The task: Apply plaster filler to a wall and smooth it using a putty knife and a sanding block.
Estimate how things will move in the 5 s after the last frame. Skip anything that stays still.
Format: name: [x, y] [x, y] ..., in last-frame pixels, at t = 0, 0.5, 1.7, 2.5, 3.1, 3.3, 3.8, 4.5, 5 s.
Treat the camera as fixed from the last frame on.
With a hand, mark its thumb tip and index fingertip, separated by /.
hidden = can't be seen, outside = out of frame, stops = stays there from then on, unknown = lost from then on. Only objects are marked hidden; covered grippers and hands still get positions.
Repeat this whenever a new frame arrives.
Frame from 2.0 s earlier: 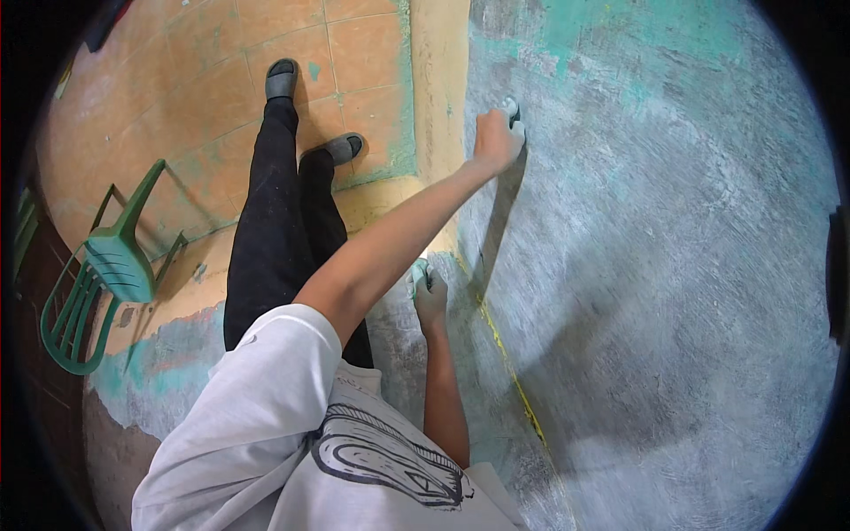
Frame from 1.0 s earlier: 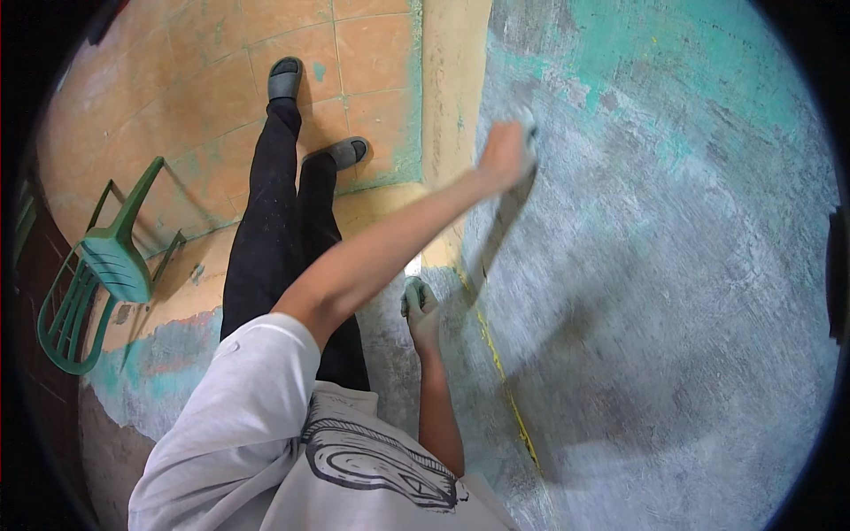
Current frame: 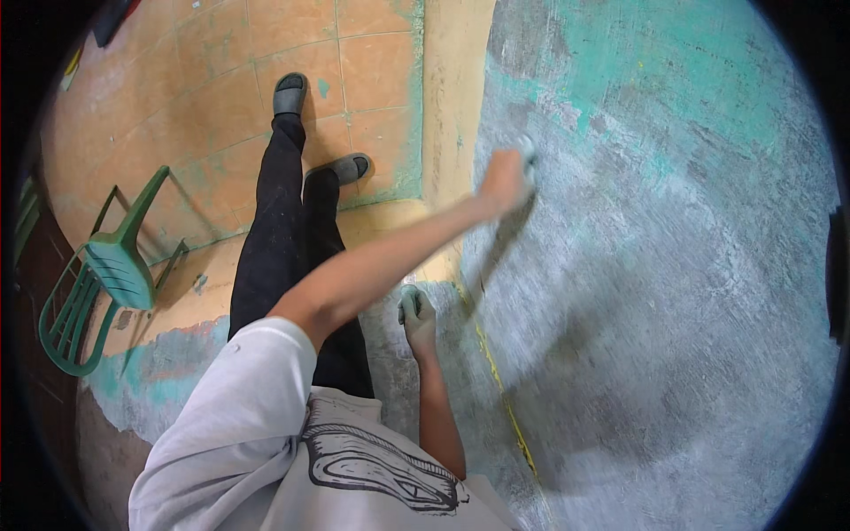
grey piece of sandpaper: [529, 154] [491, 107] [509, 109] [541, 124] [508, 95] [567, 154] [585, 175] [556, 135] [575, 163]
green-handled putty knife: [408, 292] [408, 279] [404, 280] [406, 290] [405, 280] [411, 300] [423, 312] [423, 292] [433, 297]
left hand: [528, 168]/[530, 160] [494, 122]/[495, 115] [513, 128]/[510, 125] [535, 143]/[533, 141] [508, 112]/[507, 114] [546, 166]/[544, 164] [565, 188]/[568, 186] [552, 162]/[552, 155] [558, 172]/[558, 168]
right hand: [406, 297]/[403, 301] [404, 293]/[401, 288] [403, 290]/[398, 291] [405, 293]/[401, 294] [403, 295]/[400, 297] [410, 298]/[405, 300] [417, 309]/[415, 306] [421, 304]/[419, 303] [430, 301]/[430, 298]

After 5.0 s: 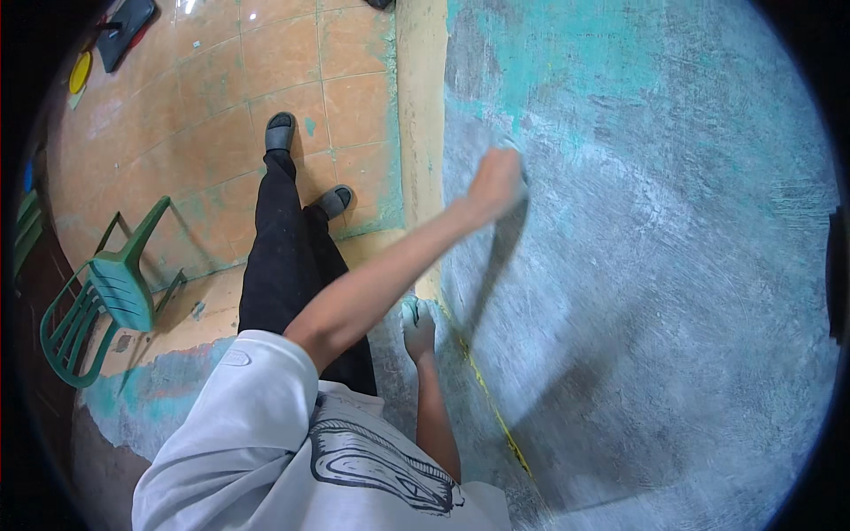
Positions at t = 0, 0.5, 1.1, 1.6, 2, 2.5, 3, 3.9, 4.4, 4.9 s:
grey piece of sandpaper: [518, 161] [536, 168] [538, 165] [518, 151] [533, 161] [521, 148] [492, 145] [489, 145] [493, 146] [506, 140]
green-handled putty knife: [410, 303] [413, 309] [415, 320] [412, 313] [410, 325] [414, 317] [413, 304] stops
left hand: [504, 171]/[504, 168] [520, 182]/[520, 179] [530, 185]/[529, 186] [516, 173]/[516, 172] [522, 180]/[523, 180] [516, 174]/[519, 172] [494, 171]/[499, 155] [497, 169]/[498, 151] stops

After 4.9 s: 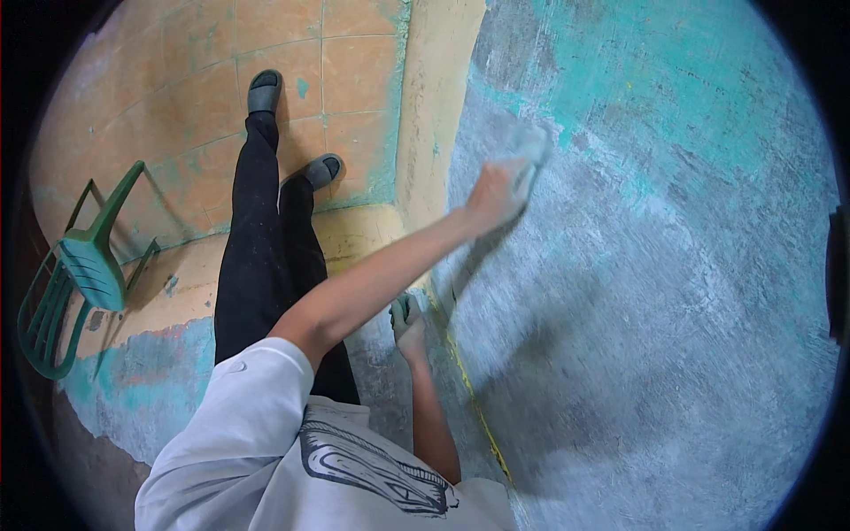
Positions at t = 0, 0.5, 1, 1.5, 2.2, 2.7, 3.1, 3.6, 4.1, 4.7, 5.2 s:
grey piece of sandpaper: [537, 143] [548, 149] [515, 127] [525, 129] [439, 170] [404, 339] [366, 465] [271, 494] [539, 226] [623, 171] [607, 190]
green-handled putty knife: [400, 304] [400, 310] [392, 302] [399, 306] [406, 259] [442, 322] [325, 349] hidden hidden hidden hidden
left hand: [524, 170]/[531, 155] [530, 172]/[537, 154] [514, 144]/[521, 124] [523, 152]/[532, 129] [442, 156]/[447, 149] [409, 341]/[406, 314] [346, 365]/[367, 310] unknown
right hand: [396, 305]/[398, 306] [398, 300]/[398, 300] [391, 304]/[391, 306] [399, 307]/[399, 310] [403, 277]/[422, 253] [406, 354]/[399, 337] [380, 473]/[363, 457] [312, 512]/[285, 477] [544, 234]/[564, 217] [640, 196]/[652, 183] [630, 214]/[623, 182]

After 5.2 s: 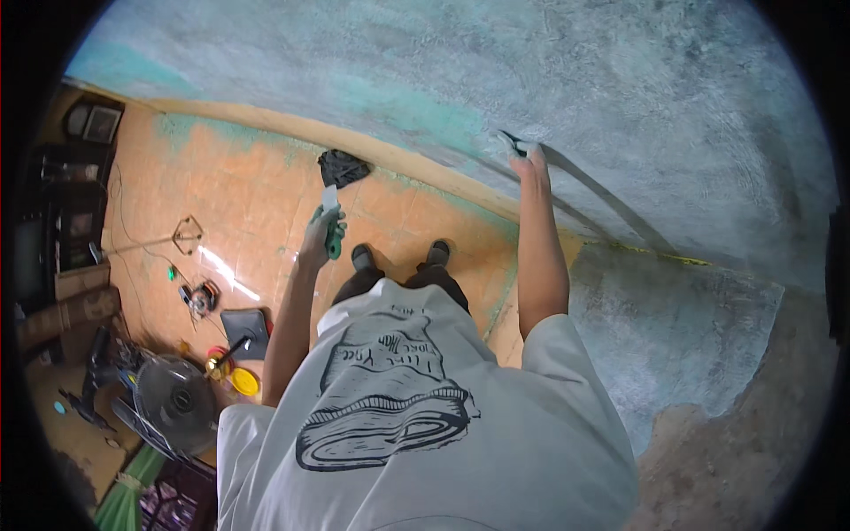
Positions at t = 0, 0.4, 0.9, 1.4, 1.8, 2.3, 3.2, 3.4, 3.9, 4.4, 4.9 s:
grey piece of sandpaper: [509, 143] [503, 140] [502, 136] [510, 124] [500, 140] [505, 143] [514, 136] [508, 142] [530, 142] [520, 143] [507, 145]
green-handled putty knife: [332, 216] [347, 233] [366, 267] [359, 280] [374, 319] [387, 295] [400, 281] [402, 273] [389, 279] [392, 286] [398, 276]
left hand: [335, 205]/[336, 205] [351, 223]/[348, 221] [363, 255]/[361, 252] [356, 272]/[357, 268] [372, 310]/[373, 306] [387, 286]/[394, 287] [406, 270]/[410, 277] [406, 264]/[410, 271] [393, 269]/[398, 275] [395, 277]/[401, 282] [402, 266]/[406, 274]
right hand: [519, 137]/[510, 127] [514, 134]/[504, 121] [512, 133]/[496, 124] [519, 132]/[492, 122] [513, 146]/[497, 139] [518, 150]/[506, 141] [524, 145]/[505, 132] [518, 149]/[501, 136] [540, 146]/[515, 135] [527, 145]/[504, 136] [518, 149]/[500, 140]

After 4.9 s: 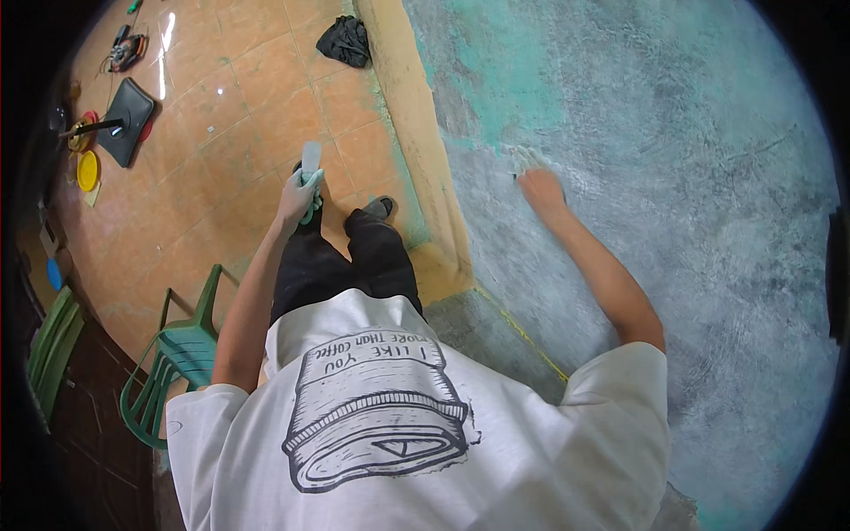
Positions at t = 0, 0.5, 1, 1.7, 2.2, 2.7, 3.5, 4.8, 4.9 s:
grey piece of sandpaper: [523, 166] [518, 165] [531, 173] [518, 160] [554, 182] [556, 192] [532, 176] [515, 166] [520, 170]
left hand: [324, 171]/[318, 182] [329, 170]/[323, 180] [310, 169]/[304, 180] [321, 177]/[313, 184] [319, 169]/[313, 179] [307, 169]/[303, 179] [314, 164]/[309, 175] [322, 173]/[318, 182] [318, 175]/[314, 184]
right hand: [529, 179]/[522, 157] [520, 183]/[517, 162] [530, 188]/[527, 165] [520, 176]/[515, 155] [560, 193]/[554, 163] [555, 198]/[548, 171] [534, 187]/[528, 163] [518, 185]/[517, 163] [525, 200]/[525, 183]

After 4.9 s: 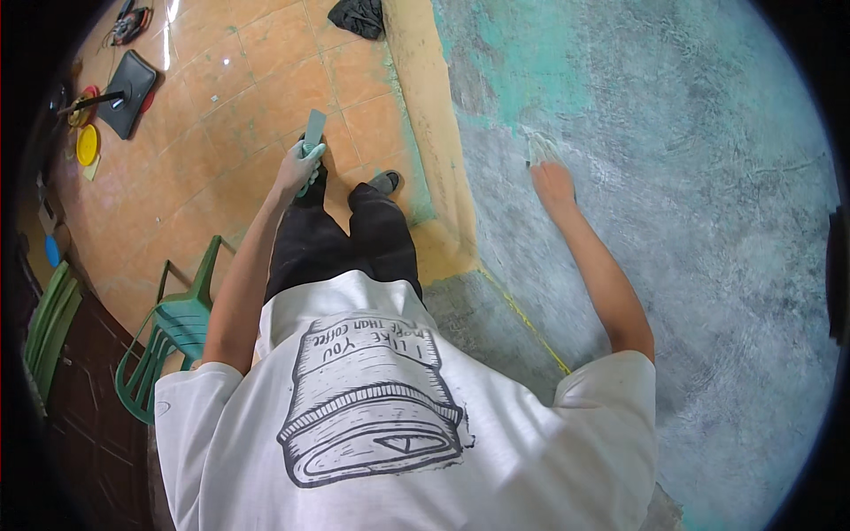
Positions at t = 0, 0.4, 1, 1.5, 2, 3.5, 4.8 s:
grey piece of sandpaper: [537, 154] [541, 151] [542, 133] [568, 130] [587, 150] [537, 131] [578, 127]
green-handled putty knife: [311, 146] [313, 143] [312, 147] [308, 150] [293, 152] [294, 154] [281, 157]
left hand: [325, 145]/[320, 154] [324, 145]/[319, 154] [324, 149]/[319, 158] [318, 151]/[311, 159] [305, 151]/[296, 161] [304, 154]/[296, 164] [291, 157]/[286, 166]
right hand: [539, 185]/[540, 168] [544, 166]/[540, 141] [548, 146]/[543, 119] [568, 144]/[565, 113] [588, 161]/[583, 130] [543, 146]/[537, 122] [580, 144]/[577, 134]

